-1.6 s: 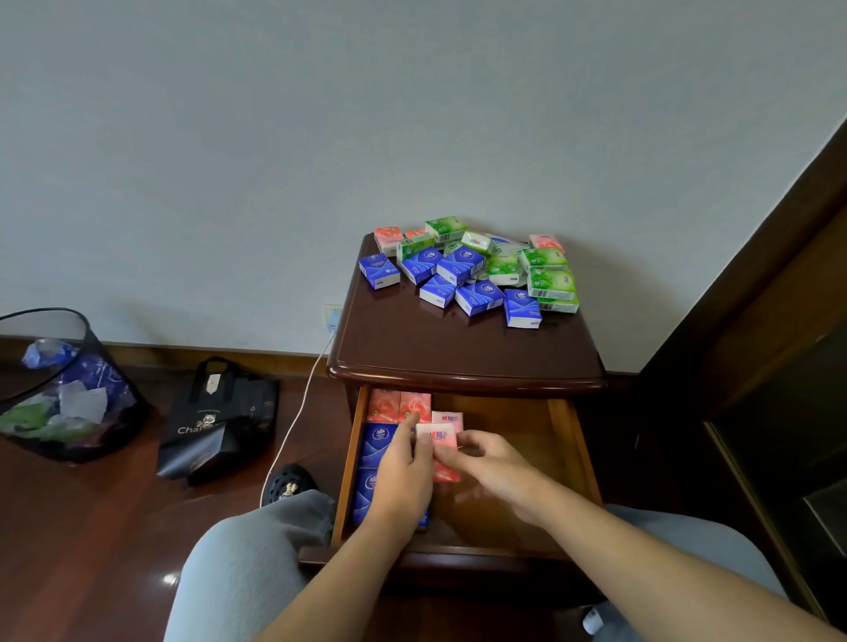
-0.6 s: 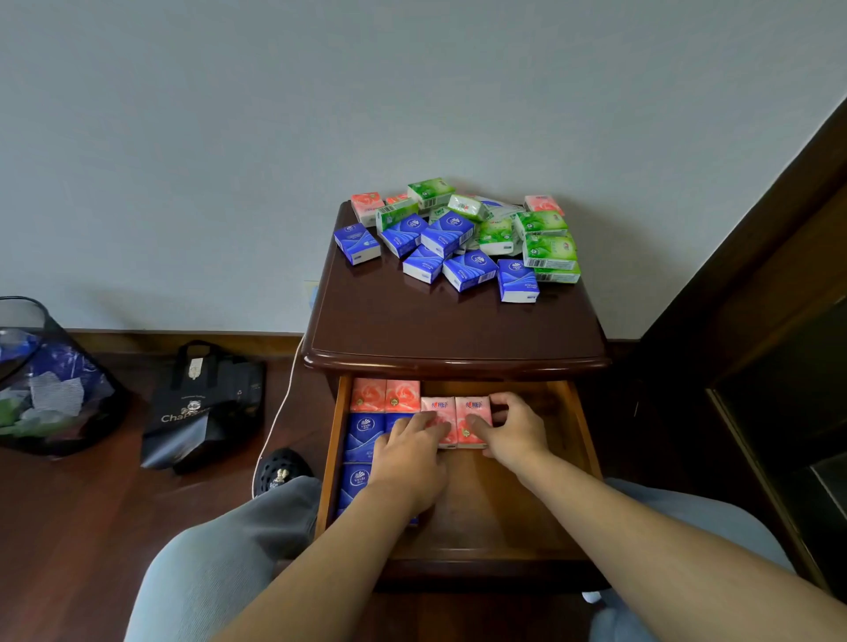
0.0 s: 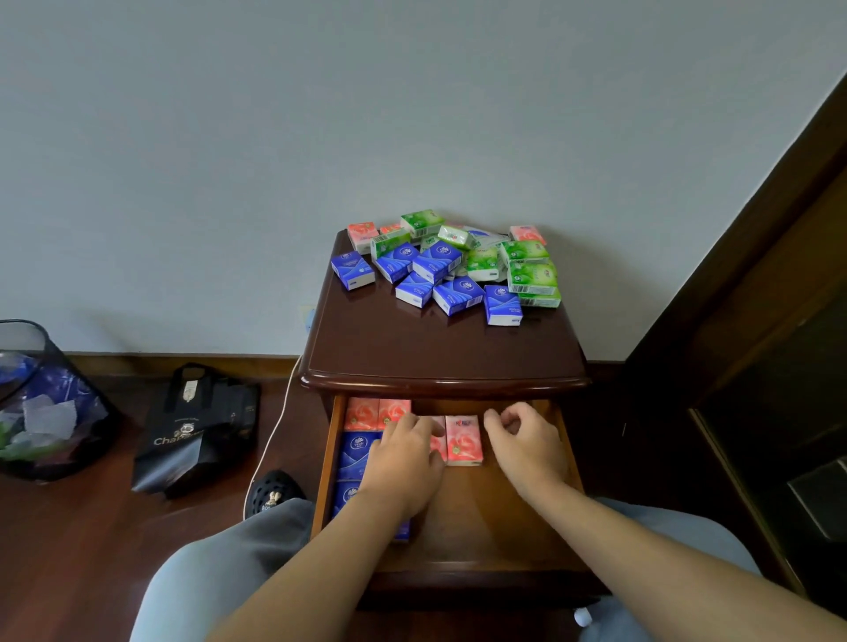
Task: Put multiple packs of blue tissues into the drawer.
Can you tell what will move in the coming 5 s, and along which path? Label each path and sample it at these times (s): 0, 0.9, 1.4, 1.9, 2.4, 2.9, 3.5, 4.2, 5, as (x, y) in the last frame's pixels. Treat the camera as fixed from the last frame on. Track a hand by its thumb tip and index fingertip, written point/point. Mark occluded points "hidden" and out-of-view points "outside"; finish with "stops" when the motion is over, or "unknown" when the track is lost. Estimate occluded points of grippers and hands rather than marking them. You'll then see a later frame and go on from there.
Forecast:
blue tissue pack: (502, 304) (505, 329) (492, 337) (487, 343) (487, 345) (495, 346) (468, 486) (431, 492) (430, 491)
blue tissue pack: (437, 261) (437, 261) (437, 261) (437, 261) (446, 255) (422, 319) (383, 476) (366, 473) (375, 475)
left hand: (440, 446)/(443, 423) (428, 420)/(431, 358) (429, 412)/(432, 358) (436, 302)/(426, 277) (450, 266)/(424, 241) (439, 336)/(405, 295) (414, 482)/(376, 441) (383, 471)/(356, 446) (391, 468)/(369, 445)
right hand: (490, 405)/(499, 426) (486, 351)/(503, 332) (475, 352)/(503, 325) (466, 354)/(485, 329) (466, 358)/(487, 331) (470, 365)/(486, 333) (454, 472)/(470, 467) (430, 489)/(449, 488) (445, 464)/(451, 462)

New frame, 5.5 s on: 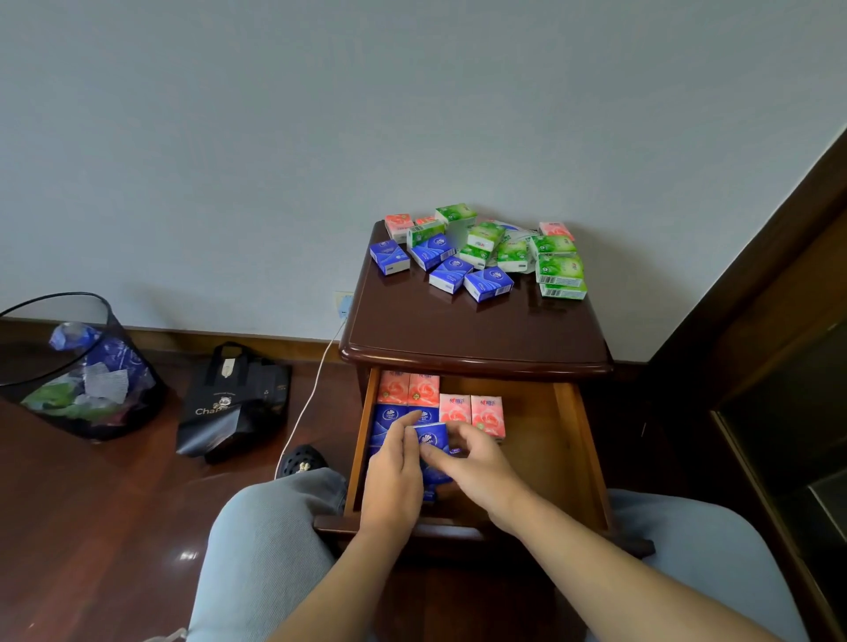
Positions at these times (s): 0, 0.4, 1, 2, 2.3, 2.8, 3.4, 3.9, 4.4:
pink tissue pack: (455, 412) (455, 412) (455, 412) (455, 396) (454, 388) (455, 386) hidden hidden hidden
pink tissue pack: (487, 416) (487, 416) (487, 416) (485, 398) (485, 391) (485, 388) hidden hidden hidden
blue tissue pack: (456, 460) (457, 459) (457, 459) (454, 433) (454, 419) (454, 415) (455, 399) stops
blue tissue pack: (431, 447) (499, 449) (488, 460) (487, 436) (486, 422) (487, 419) (486, 402) stops
left hand: (410, 427)/(424, 413) (441, 460)/(441, 439) (447, 470)/(448, 449) (440, 469)/(432, 436) (441, 470)/(432, 440) (447, 472)/(432, 432) (452, 438)/(440, 388) (452, 436)/(438, 391) (454, 439)/(448, 404)
right hand: (422, 438)/(433, 424) (493, 432)/(515, 432) (493, 454)/(511, 448) (459, 458)/(495, 423) (457, 445)/(492, 414) (467, 441)/(507, 414) (463, 425)/(505, 393) (458, 428)/(498, 381) (456, 419)/(496, 381)

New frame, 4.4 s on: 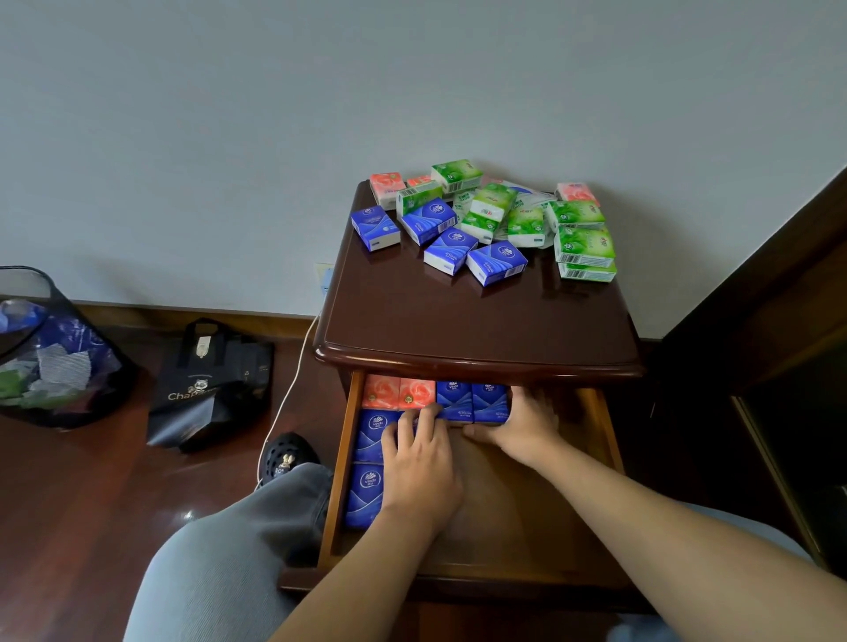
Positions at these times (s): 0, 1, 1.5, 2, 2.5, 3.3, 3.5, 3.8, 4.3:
blue tissue pack: (496, 262) (496, 262) (499, 282) (504, 287) (507, 405) (455, 441) (453, 437) (453, 436) hidden
blue tissue pack: (450, 250) (450, 250) (450, 250) (452, 277) (399, 398) (392, 454) (395, 453) (402, 452) (474, 451)
left hand: (454, 453)/(446, 409) (453, 322)/(443, 289) (461, 289)/(440, 240) (454, 294)/(441, 259) (431, 411)/(398, 364) (406, 451)/(387, 421) (402, 441)/(388, 422) (403, 439)/(400, 422) (452, 430)/(453, 401)
right hand: (455, 425)/(502, 377) (498, 318)/(501, 291) (481, 299)/(512, 281) (479, 298)/(515, 274) (487, 404)/(513, 376) (458, 440)/(478, 437) (457, 439)/(474, 432) (466, 431)/(473, 425) (470, 434)/(481, 429)

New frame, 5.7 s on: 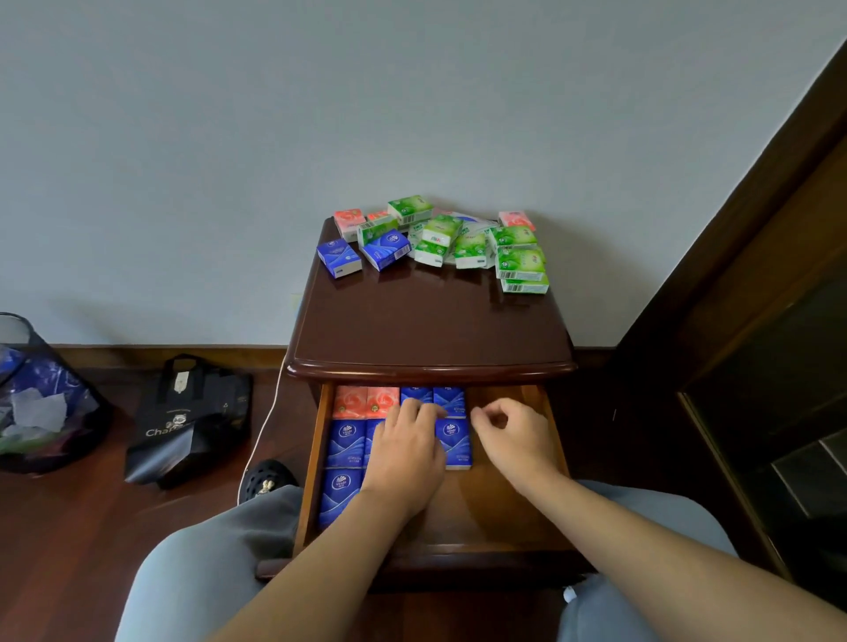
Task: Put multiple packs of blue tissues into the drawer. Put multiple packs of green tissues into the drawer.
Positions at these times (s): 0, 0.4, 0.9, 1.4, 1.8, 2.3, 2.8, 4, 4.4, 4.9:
green tissue pack: (520, 262) (520, 262) (515, 269) (478, 339) (454, 397) (444, 472) (421, 497) stops
green tissue pack: (525, 285) (525, 285) (509, 291) (469, 357) (411, 419) (362, 459) (361, 456) (370, 455) (423, 440) (462, 500)
left hand: (438, 434)/(443, 403) (461, 360)/(450, 322) (461, 368)/(453, 327) (478, 393)/(436, 333) (427, 440)/(401, 399) (375, 486)/(346, 442) (373, 481)/(344, 441) (391, 475)/(355, 440) (402, 505)/(379, 447) (383, 516)/(368, 461)
right hand: (474, 405)/(481, 415) (505, 304)/(528, 280) (487, 284)/(519, 268) (461, 368)/(485, 337) (437, 428)/(454, 378) (436, 454)/(441, 445) (404, 495)/(420, 490) (416, 434)/(419, 457) (411, 439)/(436, 430) (456, 503)/(477, 479)

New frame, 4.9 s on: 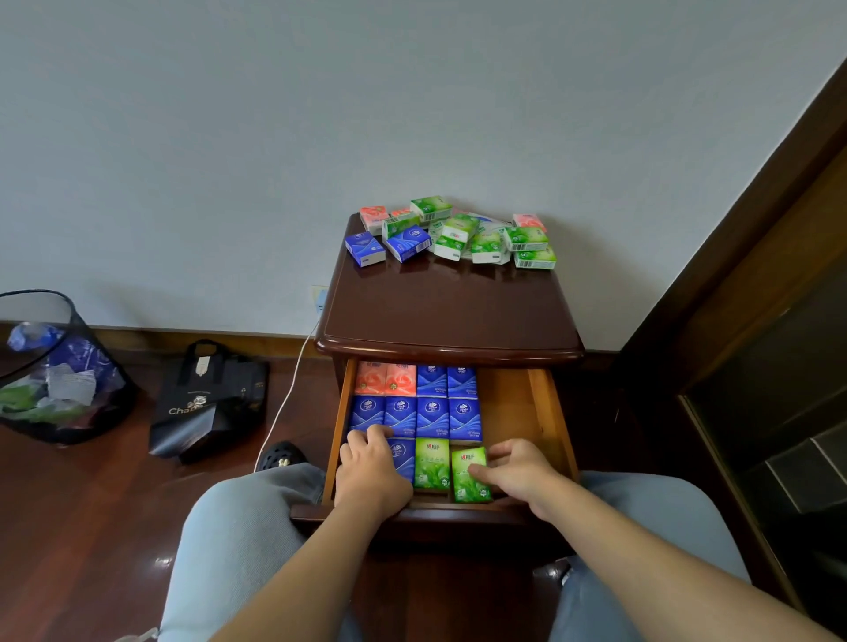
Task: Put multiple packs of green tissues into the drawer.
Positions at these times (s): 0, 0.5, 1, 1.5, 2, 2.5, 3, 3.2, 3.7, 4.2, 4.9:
blue tissue pack: (409, 242) (409, 242) (409, 242) (409, 242) (409, 242) (406, 242) (404, 251) (402, 253) (421, 292) (481, 388) (501, 416)
blue tissue pack: (364, 249) (364, 249) (364, 249) (364, 249) (364, 249) (365, 247) (366, 259) (368, 259) (369, 296) (408, 404) (449, 446)
left hand: (401, 478)/(389, 429) (397, 472)/(393, 434) (433, 482)/(426, 440) (427, 415)/(423, 392) (380, 311)/(365, 287) (372, 274)/(357, 241) (386, 274)/(363, 261) (386, 272)/(362, 240) (380, 309)/(354, 278) (435, 438)/(408, 387) (456, 432)/(440, 406)
right hand: (467, 471)/(487, 453) (467, 465)/(487, 451) (465, 457)/(483, 446) (473, 382)/(486, 393) (415, 304)/(421, 272) (397, 271)/(409, 233) (392, 270)/(414, 254) (391, 269)/(405, 244) (409, 309)/(429, 282) (467, 429)/(476, 370) (510, 408)/(519, 396)

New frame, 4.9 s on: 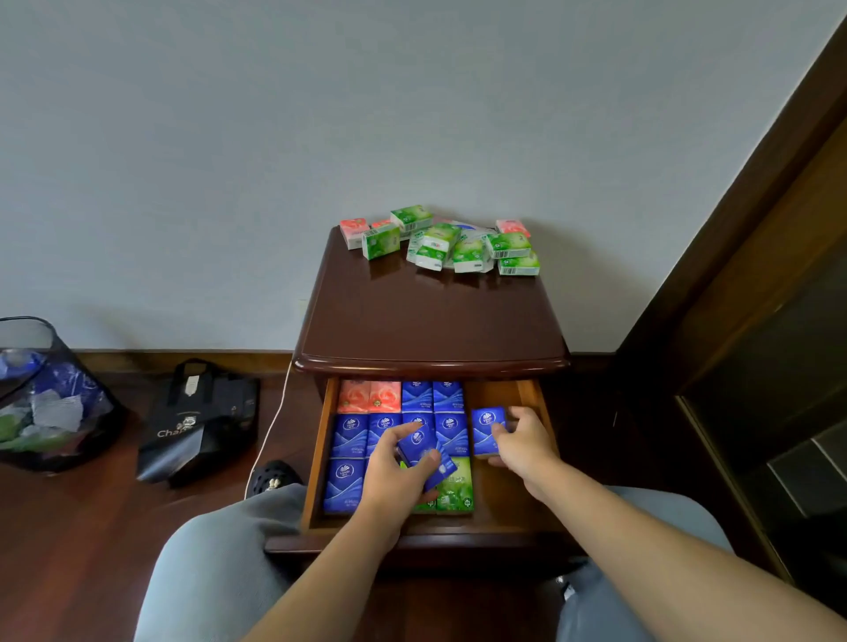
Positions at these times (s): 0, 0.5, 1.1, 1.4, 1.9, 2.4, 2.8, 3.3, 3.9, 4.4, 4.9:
blue tissue pack: (433, 466) (430, 452) (452, 437) (500, 432) (517, 433) (511, 423) stops
green tissue pack: (508, 245) (508, 245) (508, 245) (508, 245) (508, 245) (508, 245) (508, 245) (508, 245) (504, 242) (507, 288) (505, 292)
left hand: (439, 451)/(422, 425) (417, 427)/(422, 415) (461, 428)/(464, 435) (491, 428)/(495, 430) (476, 454)/(491, 417) (483, 444)/(496, 415) (491, 443)/(497, 417) (444, 331)/(426, 312) (451, 328)/(432, 305) (440, 300)/(423, 272) (455, 243)/(431, 225)
right hand: (498, 422)/(507, 408) (491, 414)/(501, 408) (473, 484)/(477, 403) (488, 464)/(500, 406) (505, 453)/(519, 414) (507, 438)/(513, 401) (502, 438)/(514, 399) (513, 305)/(515, 307) (490, 247)/(524, 241) (492, 291)/(508, 275) (503, 283)/(509, 272)

